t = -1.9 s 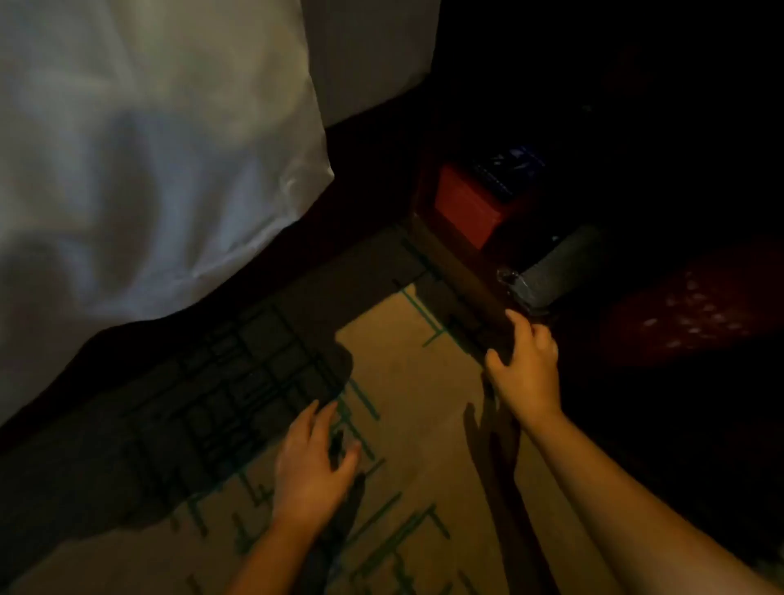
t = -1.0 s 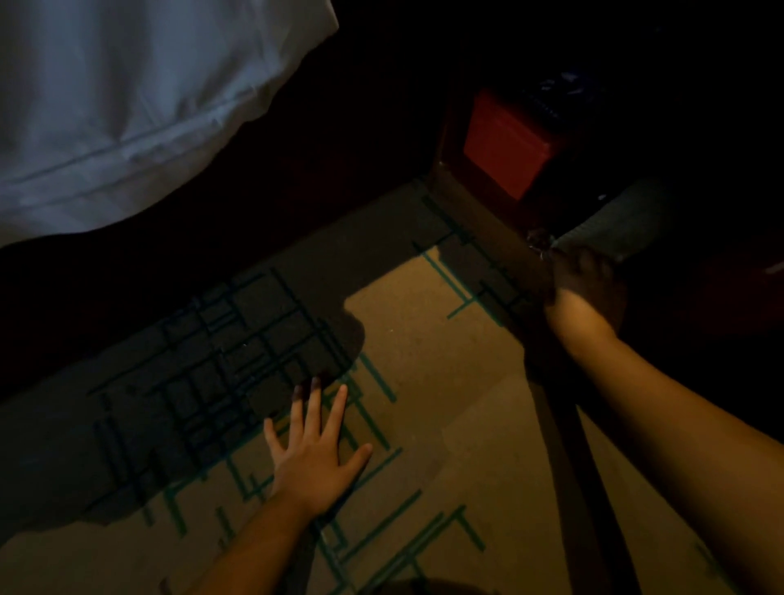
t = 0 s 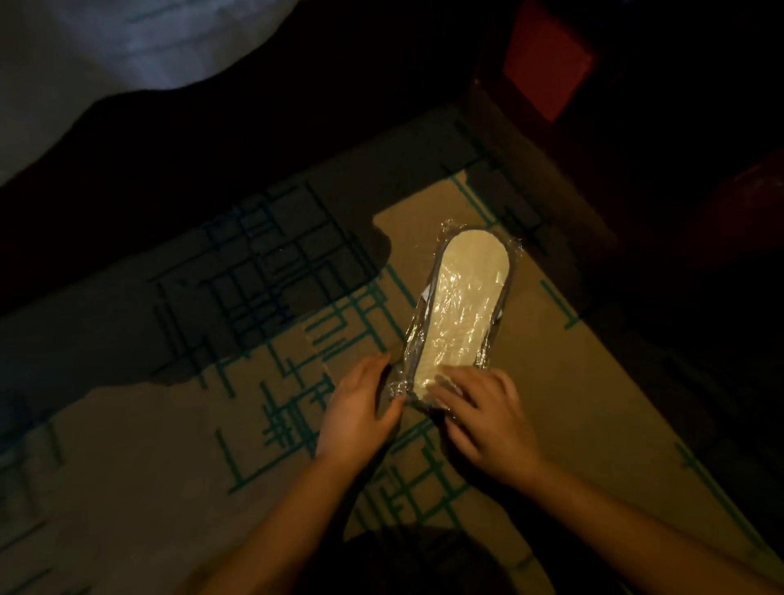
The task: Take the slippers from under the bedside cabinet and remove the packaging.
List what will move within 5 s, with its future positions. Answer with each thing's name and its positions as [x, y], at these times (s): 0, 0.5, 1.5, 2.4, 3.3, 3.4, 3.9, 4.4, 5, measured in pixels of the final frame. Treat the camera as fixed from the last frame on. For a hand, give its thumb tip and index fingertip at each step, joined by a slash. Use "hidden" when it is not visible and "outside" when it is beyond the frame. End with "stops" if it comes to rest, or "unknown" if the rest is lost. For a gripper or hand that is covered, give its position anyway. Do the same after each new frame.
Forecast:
white slipper with grey trim: [462, 313] [463, 314] [456, 321] [428, 324] [391, 348] [395, 356] [403, 384] [413, 413] [448, 355]
clear plastic wrapper: [458, 315] [460, 314] [452, 323] [432, 335] [360, 322] [352, 312] [340, 304] [278, 292] [277, 330]
left hand: [405, 393]/[394, 350] [416, 387]/[416, 380] [431, 472]/[441, 412] [395, 387]/[391, 384] [381, 357]/[378, 349] [361, 344]/[357, 343] [351, 356]/[351, 359] [307, 354]/[307, 356] [279, 377]/[244, 346]
right hand: [446, 416]/[431, 380] [441, 380]/[427, 360] [436, 416]/[429, 356] [461, 444]/[451, 427] [454, 407]/[462, 400] [463, 417]/[464, 411] [465, 414]/[463, 389] [475, 435]/[462, 412] [497, 411]/[485, 380]

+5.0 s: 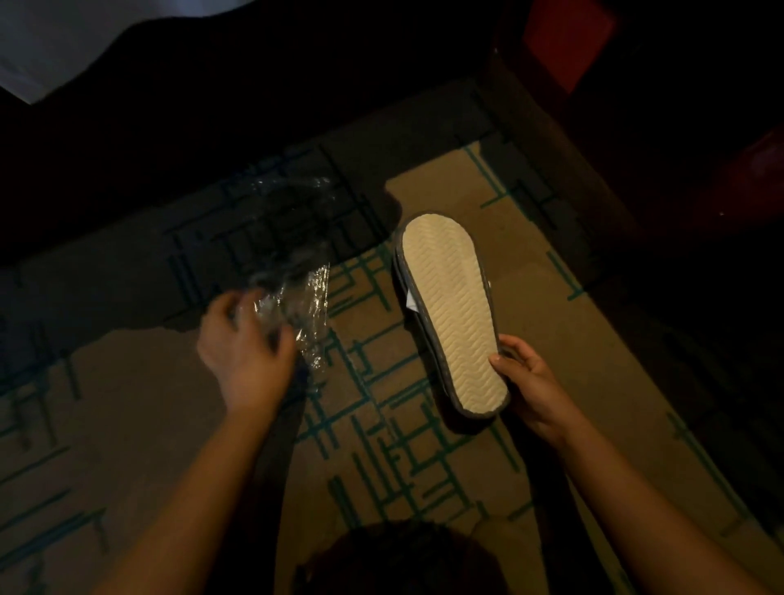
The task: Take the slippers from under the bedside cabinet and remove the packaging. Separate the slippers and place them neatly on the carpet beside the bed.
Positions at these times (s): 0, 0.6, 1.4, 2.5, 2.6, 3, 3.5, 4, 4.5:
white slipper with grey trim: [452, 313] [427, 296] [386, 315] [409, 337] [409, 337] [432, 334] [430, 336] [459, 290] [434, 319]
white slipper with grey trim: hidden hidden [446, 304] [366, 283] [363, 272] [362, 284] [374, 288] [369, 276] [369, 276]
clear plastic wrapper: [288, 282] [251, 291] stops
left hand: [288, 323]/[256, 292] [443, 362]/[415, 323] [383, 364]/[396, 347] [311, 349]/[312, 323] [317, 349]/[313, 324] [345, 356]/[336, 336] [376, 378]/[379, 368] [396, 367]/[398, 365] [341, 299]/[347, 300]
right hand: [496, 359]/[486, 340] [445, 361]/[453, 337] [471, 365]/[466, 340] [520, 289]/[508, 279] [446, 327]/[465, 307] [469, 359]/[463, 344] [435, 353]/[448, 359] [453, 328]/[453, 321] [526, 330]/[521, 315]

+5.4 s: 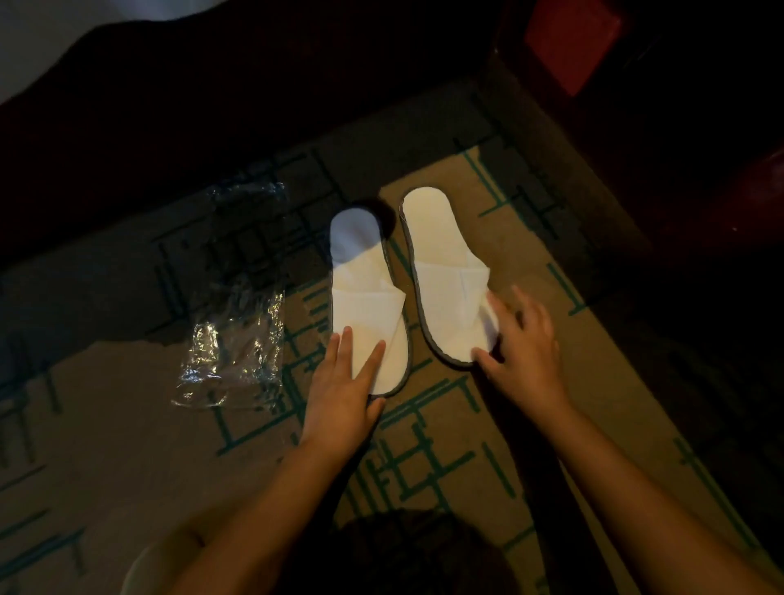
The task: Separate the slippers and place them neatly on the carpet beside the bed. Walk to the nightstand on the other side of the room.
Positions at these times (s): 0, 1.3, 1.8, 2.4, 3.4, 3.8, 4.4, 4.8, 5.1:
white slipper with grey trim: [450, 276] [424, 201] [422, 191] [421, 189] [408, 164] stops
white slipper with grey trim: [366, 301] [360, 235] [357, 220] [358, 220] [350, 216] stops
left hand: [387, 392]/[379, 333] [405, 306]/[387, 257] [404, 290]/[384, 242] [404, 291]/[379, 244] unknown
right hand: [475, 348]/[490, 290] [447, 274]/[430, 234] [443, 261]/[429, 220] [442, 259]/[430, 218] unknown

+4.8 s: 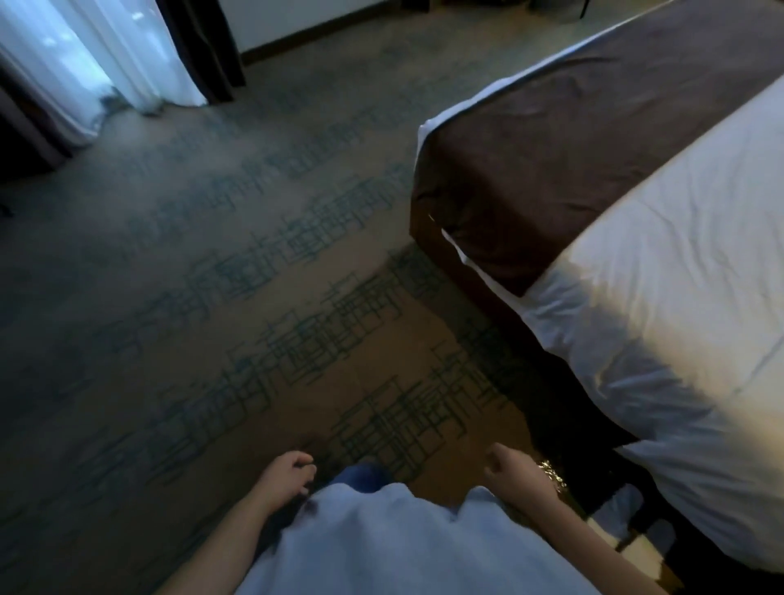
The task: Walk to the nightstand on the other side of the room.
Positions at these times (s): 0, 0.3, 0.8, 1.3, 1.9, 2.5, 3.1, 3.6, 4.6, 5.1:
left hand: [310, 471]/[309, 465] [265, 349]/[267, 345] [252, 246]/[252, 247] [237, 168]/[239, 172] [281, 56]/[284, 61] [336, 19]/[338, 25] outside outside outside outside
right hand: [484, 466]/[486, 453] [428, 397]/[426, 393] [387, 235]/[391, 233] [343, 119]/[347, 123] [358, 93]/[363, 102] [413, 1]/[417, 9] outside/[477, 6] outside outside outside

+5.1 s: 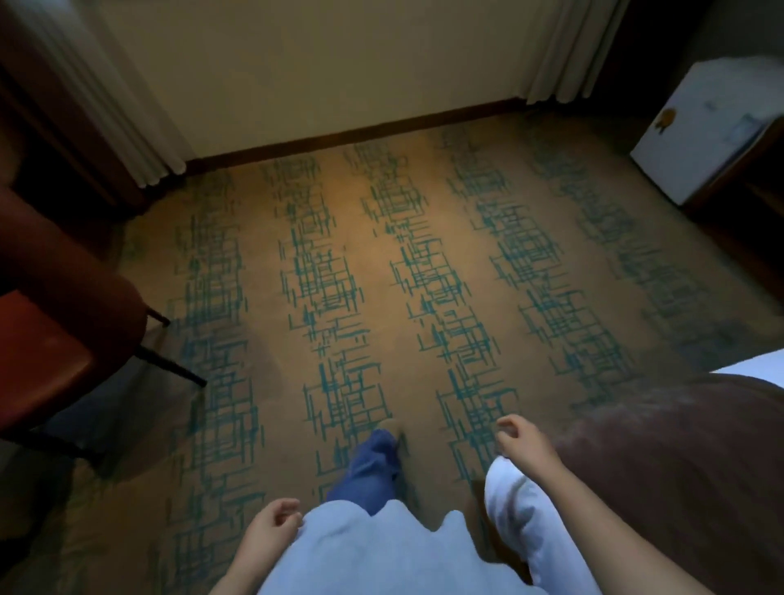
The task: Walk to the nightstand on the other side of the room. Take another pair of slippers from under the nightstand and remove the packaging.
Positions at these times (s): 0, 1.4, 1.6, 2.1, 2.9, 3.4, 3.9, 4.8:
left hand: [296, 519]/[300, 510] [573, 172]/[571, 178] [641, 148]/[634, 155] [774, 129]/[776, 134] outside outside/[781, 212] [749, 265]/[746, 264] [728, 287]/[743, 281]
right hand: [499, 437]/[494, 428] [701, 218]/[696, 226] [737, 220]/[732, 229] outside outside outside [766, 309]/[773, 312] [782, 311]/outside

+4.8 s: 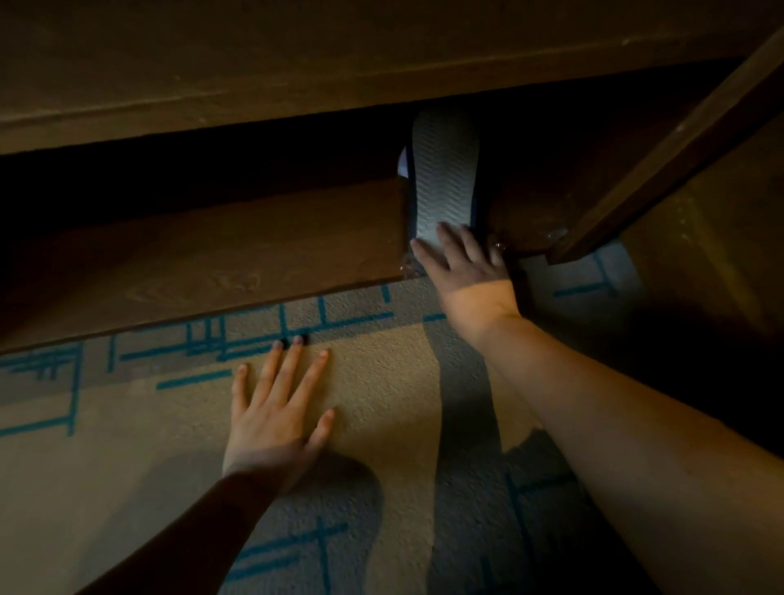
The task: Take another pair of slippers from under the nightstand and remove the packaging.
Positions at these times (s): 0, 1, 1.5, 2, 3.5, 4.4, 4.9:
stacked pair of white slippers: [443, 184] [457, 497] [459, 500] [461, 493] [461, 525] [512, 509] [512, 522]
clear plastic wrapper: [445, 193] [459, 495] [460, 496] [470, 494] [470, 524] [394, 469] [353, 456]
left hand: [332, 412]/[318, 347] [366, 522]/[368, 440] [433, 578]/[469, 508] [439, 553]/[467, 494] [450, 514]/[447, 528] [340, 463]/[340, 456] [309, 446]/[321, 436]
right hand: [450, 291]/[414, 230] outside/[449, 537] [500, 579]/[484, 531] outside [517, 594]/[537, 533] [625, 565]/[612, 494] [625, 570]/[607, 504]

